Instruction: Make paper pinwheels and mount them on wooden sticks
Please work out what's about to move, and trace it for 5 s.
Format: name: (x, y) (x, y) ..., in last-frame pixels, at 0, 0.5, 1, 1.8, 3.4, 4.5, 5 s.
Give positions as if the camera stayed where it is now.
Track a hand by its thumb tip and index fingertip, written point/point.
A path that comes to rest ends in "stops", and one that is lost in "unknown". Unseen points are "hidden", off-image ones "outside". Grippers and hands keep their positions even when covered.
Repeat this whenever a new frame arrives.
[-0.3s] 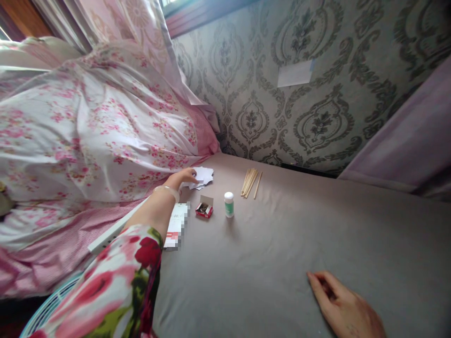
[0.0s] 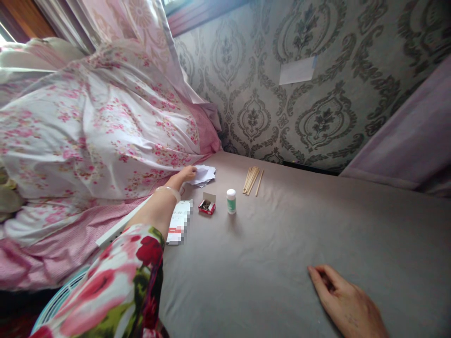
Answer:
white paper square: (202, 174) (199, 153) (294, 222) (343, 255) (334, 236) (328, 219) (332, 223)
left hand: (197, 173)/(198, 173) (194, 158)/(194, 154) (277, 222)/(277, 216) (353, 267)/(346, 266) (327, 252)/(322, 249) (332, 237)/(321, 239) (339, 241)/(326, 239)
right hand: (309, 270)/(312, 279) (310, 266)/(311, 278) (325, 261)/(319, 264) (362, 283)/(350, 278) unknown

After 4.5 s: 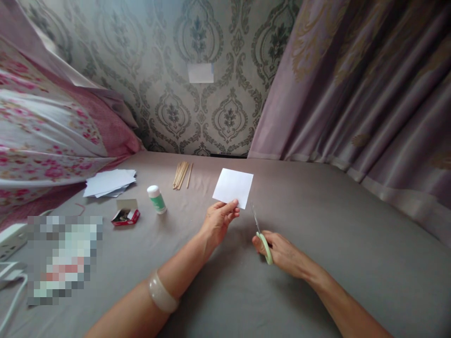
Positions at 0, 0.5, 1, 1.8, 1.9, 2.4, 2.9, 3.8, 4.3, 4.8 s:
white paper square: (233, 188) (236, 189) (238, 190) (240, 190) (240, 190) (241, 188) (240, 186) (246, 191) stops
left hand: (240, 200)/(234, 205) (242, 201)/(237, 204) (245, 203)/(240, 205) (248, 204)/(243, 206) (248, 203)/(243, 206) (248, 204)/(243, 207) (249, 203)/(243, 206) (254, 209)/(250, 212) stops

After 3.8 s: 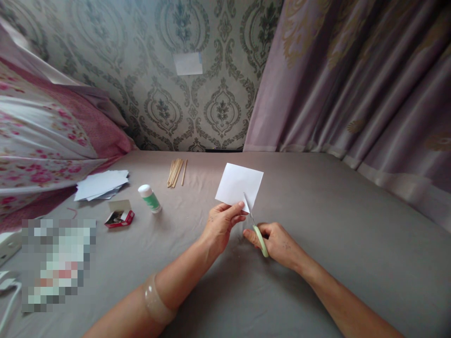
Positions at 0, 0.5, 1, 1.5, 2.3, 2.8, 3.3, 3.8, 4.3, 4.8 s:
white paper square: (239, 186) (238, 188) (238, 188) (234, 189) (250, 209) (251, 196) (231, 179) (235, 181) stops
green-handled scissors: (255, 226) (255, 225) (255, 225) (255, 230) (286, 203) (289, 207) (259, 226) (255, 231) stops
left hand: (248, 203)/(244, 207) (247, 202)/(243, 206) (246, 202)/(242, 207) (233, 196)/(229, 197) (240, 210)/(240, 208) (253, 214)/(250, 209) (237, 196)/(231, 193) (241, 198)/(236, 195) stops
right hand: (242, 235)/(261, 248) (242, 234)/(262, 246) (243, 233)/(263, 245) (244, 237)/(260, 247) (268, 211)/(272, 215) (266, 206)/(268, 211) (248, 228)/(260, 249) (245, 236)/(260, 253) (244, 238)/(261, 252) (242, 239)/(262, 251)

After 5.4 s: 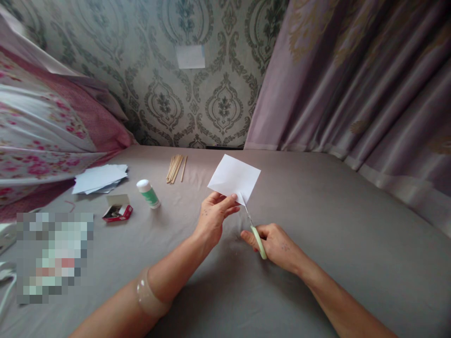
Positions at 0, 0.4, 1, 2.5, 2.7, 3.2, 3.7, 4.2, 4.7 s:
white paper square: (234, 179) (233, 178) (241, 182) (229, 178) (230, 181) (248, 203) (250, 194) (251, 179) (228, 170)
green-handled scissors: (253, 227) (253, 226) (254, 226) (252, 230) (288, 204) (283, 203) (287, 201) (287, 191) (253, 211)
left hand: (239, 195)/(235, 193) (239, 194)/(234, 194) (245, 200)/(241, 197) (235, 194)/(232, 192) (227, 194)/(227, 192) (238, 207)/(240, 202) (244, 208)/(238, 199) (257, 198)/(250, 194) (235, 181)/(229, 183)
right hand: (240, 233)/(260, 249) (239, 233)/(261, 248) (240, 234)/(260, 248) (240, 240)/(258, 249) (266, 210)/(268, 223) (262, 211)/(266, 215) (264, 204)/(266, 211) (264, 191)/(263, 197) (242, 210)/(249, 235)

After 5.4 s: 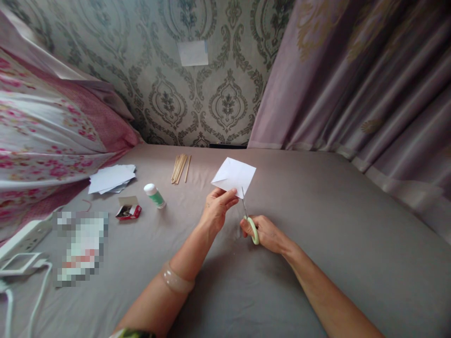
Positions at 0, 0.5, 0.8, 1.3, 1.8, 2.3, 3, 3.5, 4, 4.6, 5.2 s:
white paper square: (234, 177) (234, 176) (233, 176) (232, 174) (232, 175) (239, 180) (238, 179) (241, 179) (224, 178) (247, 196) (253, 188)
green-handled scissors: (247, 218) (247, 216) (248, 217) (247, 215) (247, 216) (250, 213) (250, 213) (248, 215) (257, 208) (278, 195) (285, 194)
left hand: (239, 190)/(234, 188) (239, 189)/(234, 188) (239, 189)/(234, 188) (237, 188)/(232, 188) (238, 189)/(233, 187) (243, 193)/(239, 191) (243, 193)/(239, 190) (241, 190)/(237, 190) (222, 185)/(220, 182) (238, 194)/(238, 194) (249, 200)/(246, 191)
right hand: (239, 222)/(246, 240) (238, 221)/(247, 239) (237, 224)/(248, 239) (237, 222)/(249, 237) (237, 221)/(251, 236) (239, 218)/(252, 232) (239, 217)/(253, 232) (236, 222)/(248, 234) (245, 211)/(252, 223) (261, 201)/(268, 208) (265, 197)/(272, 206)

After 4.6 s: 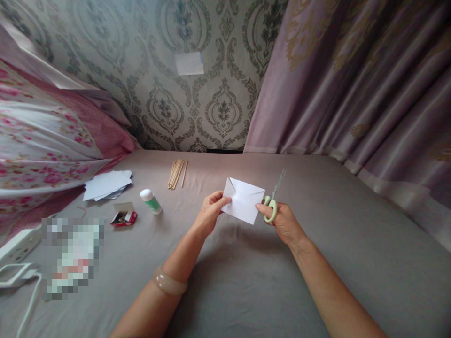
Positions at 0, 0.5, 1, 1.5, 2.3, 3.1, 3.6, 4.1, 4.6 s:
white paper square: (242, 200) (249, 192) (246, 192) (224, 179) (228, 178) (228, 179) (227, 178) (227, 178) (232, 181)
green-handled scissors: (273, 198) (279, 197) (275, 200) (248, 218) stops
left hand: (234, 198)/(233, 198) (244, 204)/(241, 195) (248, 209)/(244, 201) (230, 193)/(224, 189) (233, 194)/(227, 187) (234, 194)/(228, 188) (233, 194)/(228, 188) (233, 194)/(227, 188) (237, 196)/(232, 191)
right hand: (256, 205)/(263, 211) (260, 200)/(267, 209) (258, 201)/(264, 209) (238, 218)/(246, 236) (235, 225)/(246, 240) (234, 228)/(247, 240) stops

